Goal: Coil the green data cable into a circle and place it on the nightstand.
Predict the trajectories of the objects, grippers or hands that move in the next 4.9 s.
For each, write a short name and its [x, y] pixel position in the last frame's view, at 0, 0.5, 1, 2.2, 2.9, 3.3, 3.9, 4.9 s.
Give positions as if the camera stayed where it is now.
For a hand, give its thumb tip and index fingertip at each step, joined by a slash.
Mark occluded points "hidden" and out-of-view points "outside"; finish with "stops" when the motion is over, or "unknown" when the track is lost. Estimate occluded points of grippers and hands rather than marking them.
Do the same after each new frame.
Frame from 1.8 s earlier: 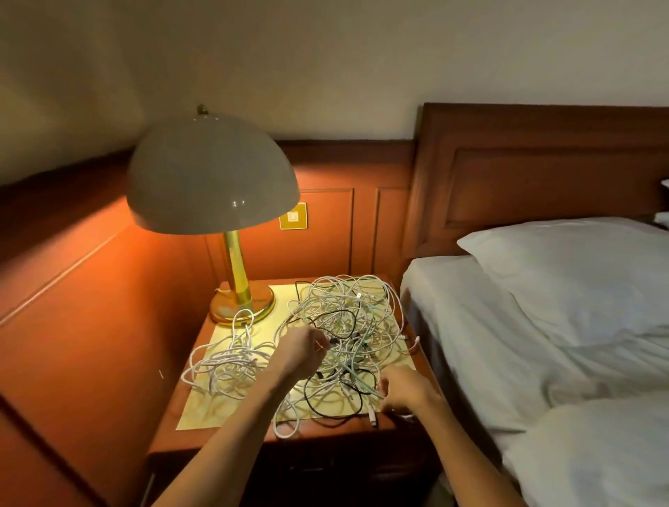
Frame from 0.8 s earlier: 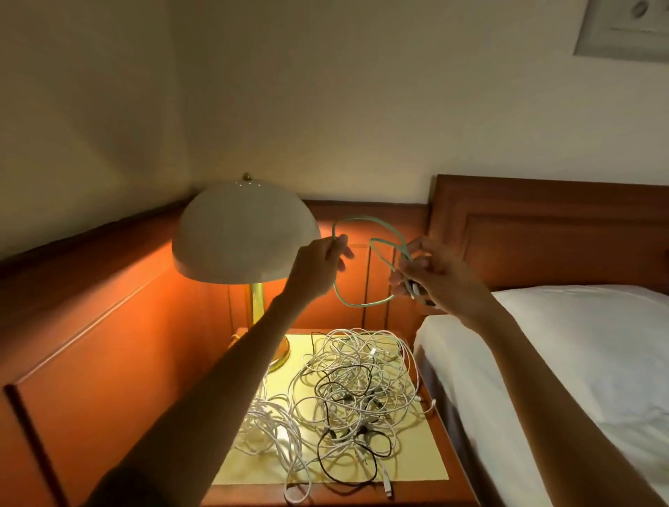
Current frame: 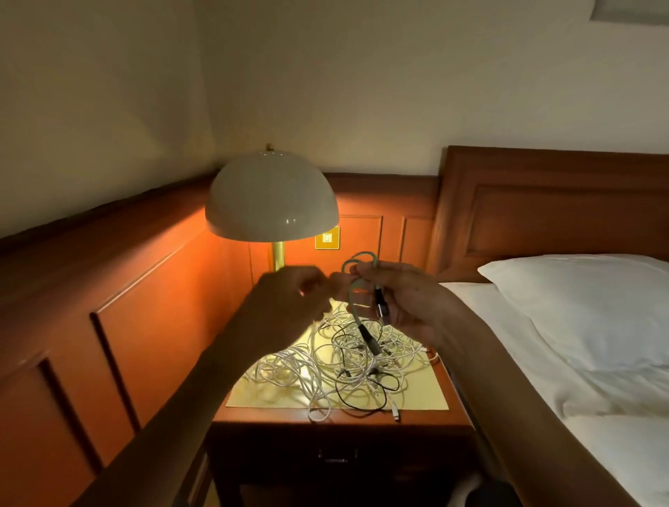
green data cable: [361, 282] [355, 275] [385, 262] [343, 263] [345, 276] [340, 240] [347, 248] [350, 303]
left hand: [350, 273]/[340, 296] [303, 235]/[305, 251] [357, 199]/[367, 221] [337, 242]/[355, 271] [347, 263]/[346, 296] [336, 213]/[346, 217] [334, 224]/[350, 232] [358, 282]/[345, 316]
right hand: [355, 272]/[346, 271] [370, 281]/[366, 311] [386, 242]/[365, 255] [375, 244]/[366, 239] [374, 256]/[367, 250] [344, 283]/[338, 296] [375, 264]/[362, 248] [379, 288]/[363, 291]

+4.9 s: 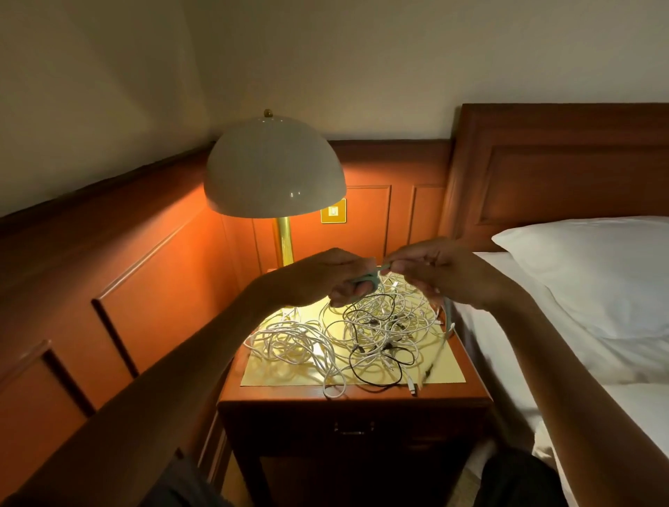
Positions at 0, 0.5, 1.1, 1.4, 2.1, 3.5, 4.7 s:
green data cable: [366, 280] [379, 215] [369, 218] [362, 223] [370, 273] [376, 258] [369, 266]
left hand: [374, 258]/[361, 294] [358, 190]/[368, 200] [349, 205]/[361, 232] [340, 203]/[369, 232] [365, 230]/[367, 262] [359, 232]/[373, 254] [366, 235]/[368, 256]
right hand: [397, 263]/[379, 266] [388, 221]/[384, 245] [382, 230]/[370, 259] [375, 228]/[366, 255] [372, 242]/[374, 257] [385, 239]/[378, 242] [372, 256]/[380, 230]

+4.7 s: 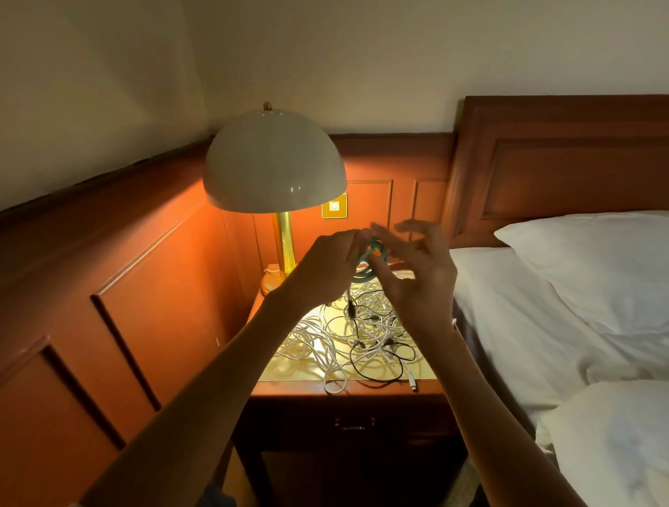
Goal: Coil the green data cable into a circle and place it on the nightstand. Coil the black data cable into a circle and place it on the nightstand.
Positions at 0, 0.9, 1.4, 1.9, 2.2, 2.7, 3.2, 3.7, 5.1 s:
green data cable: [369, 261] [351, 252] [361, 261] [372, 259] [372, 262] [373, 253] [354, 243] [354, 253] [426, 308]
left hand: [366, 230]/[369, 251] [340, 224]/[346, 250] [349, 231]/[355, 260] [358, 229]/[367, 252] [356, 231]/[364, 251] [357, 225]/[362, 238] [340, 213]/[342, 223] [343, 225]/[350, 250] [415, 297]/[415, 317]
right hand: [372, 251]/[381, 225] [405, 256]/[402, 252] [392, 279]/[395, 270] [387, 257]/[380, 254] [380, 260]/[370, 256] [376, 256]/[360, 253] [347, 303]/[340, 295] [351, 313]/[343, 310] [412, 328]/[420, 293]

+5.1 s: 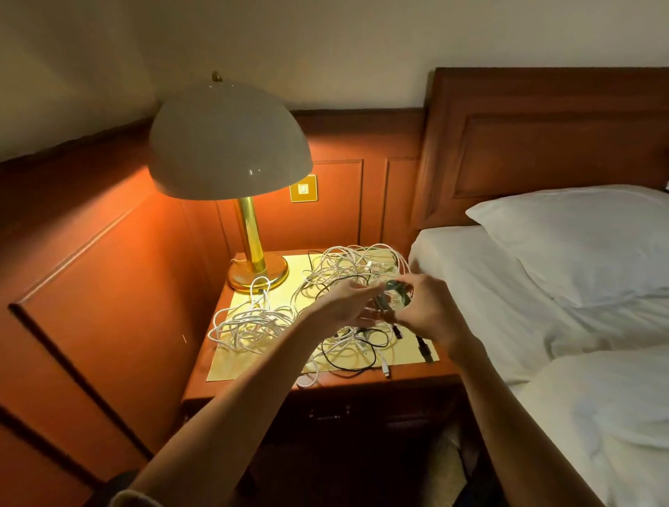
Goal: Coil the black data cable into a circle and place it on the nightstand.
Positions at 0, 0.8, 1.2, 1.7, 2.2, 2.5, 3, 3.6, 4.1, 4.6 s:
green data cable: [394, 297] [420, 338] [423, 344] stops
black data cable: [350, 352] [350, 352] [353, 349] [359, 248] [343, 205] [321, 243] [309, 267] [273, 261] [283, 251] [309, 263]
left hand: [384, 284]/[385, 304] [368, 317]/[367, 326] [344, 321]/[352, 317] [361, 268]/[355, 251] [330, 210]/[338, 238] [290, 226]/[302, 232] [284, 241]/[303, 251] [273, 198]/[283, 186] [291, 231]/[320, 238] [308, 256]/[314, 251]
right hand: [382, 317]/[390, 279] [405, 350]/[430, 330] [373, 351]/[370, 339] [371, 230]/[368, 227] [392, 197]/[384, 201] [356, 211]/[348, 210] [326, 246]/[309, 242] [308, 286]/[292, 292] [334, 225]/[328, 228] [337, 264]/[329, 267]

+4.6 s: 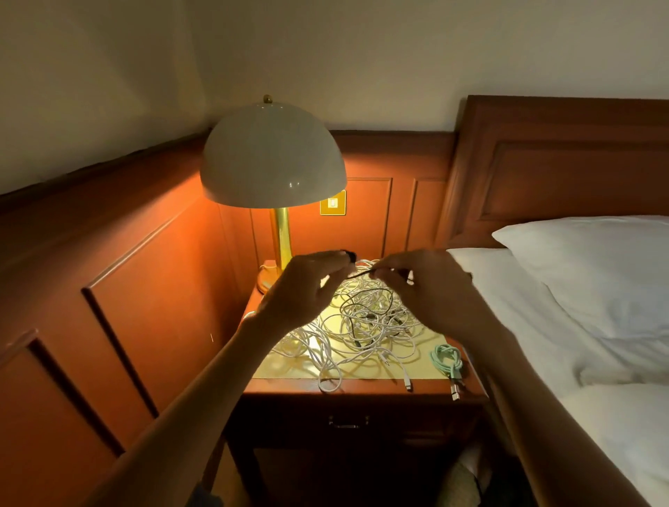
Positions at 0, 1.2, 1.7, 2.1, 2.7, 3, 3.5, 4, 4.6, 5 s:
black data cable: [355, 267] [369, 278] [373, 274] [368, 275] [371, 273] [366, 295] [372, 278] [373, 280] [369, 277] [367, 267]
left hand: [346, 263]/[351, 259] [357, 269]/[359, 291] [364, 268]/[368, 290] [360, 254]/[361, 282] [362, 261]/[354, 266] [363, 277]/[357, 287] [365, 263]/[360, 274] [370, 261]/[366, 276] [365, 253]/[365, 279] [360, 247]/[353, 270]
right hand: [374, 272]/[366, 274] [366, 281]/[359, 269] [375, 270]/[379, 275] [374, 266]/[377, 274] [377, 265]/[376, 274] [377, 277]/[381, 274] [385, 270]/[371, 268] [373, 282]/[369, 276] [385, 265]/[380, 259] [389, 248]/[384, 254]

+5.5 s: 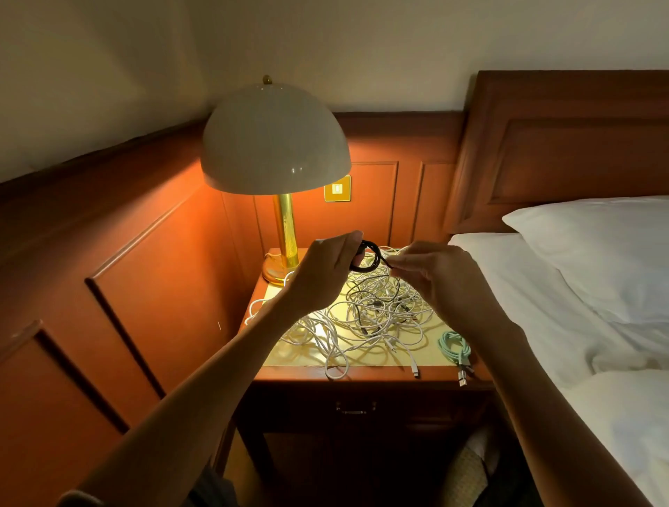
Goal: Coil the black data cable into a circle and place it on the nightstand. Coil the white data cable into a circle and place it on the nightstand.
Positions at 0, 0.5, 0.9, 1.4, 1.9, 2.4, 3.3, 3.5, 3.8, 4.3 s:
black data cable: [365, 256] [381, 263] [380, 258] [379, 258] [376, 257] [367, 260] [408, 275] [433, 271] [460, 274] [471, 306]
left hand: [357, 234]/[359, 264] [370, 241]/[368, 268] [367, 239]/[364, 253] [366, 243]/[365, 245] [370, 225]/[365, 248] [361, 244]/[362, 258] [401, 251]/[401, 278] [425, 247]/[423, 275] [436, 257]/[439, 288] [444, 305]/[437, 306]
right hand: [392, 274]/[384, 260] [388, 269]/[382, 262] [391, 273]/[379, 265] [375, 280]/[376, 267] [377, 271]/[372, 278] [370, 278]/[371, 293] [415, 301]/[413, 291] [422, 287]/[425, 257] [447, 287]/[452, 263] [467, 319]/[470, 311]

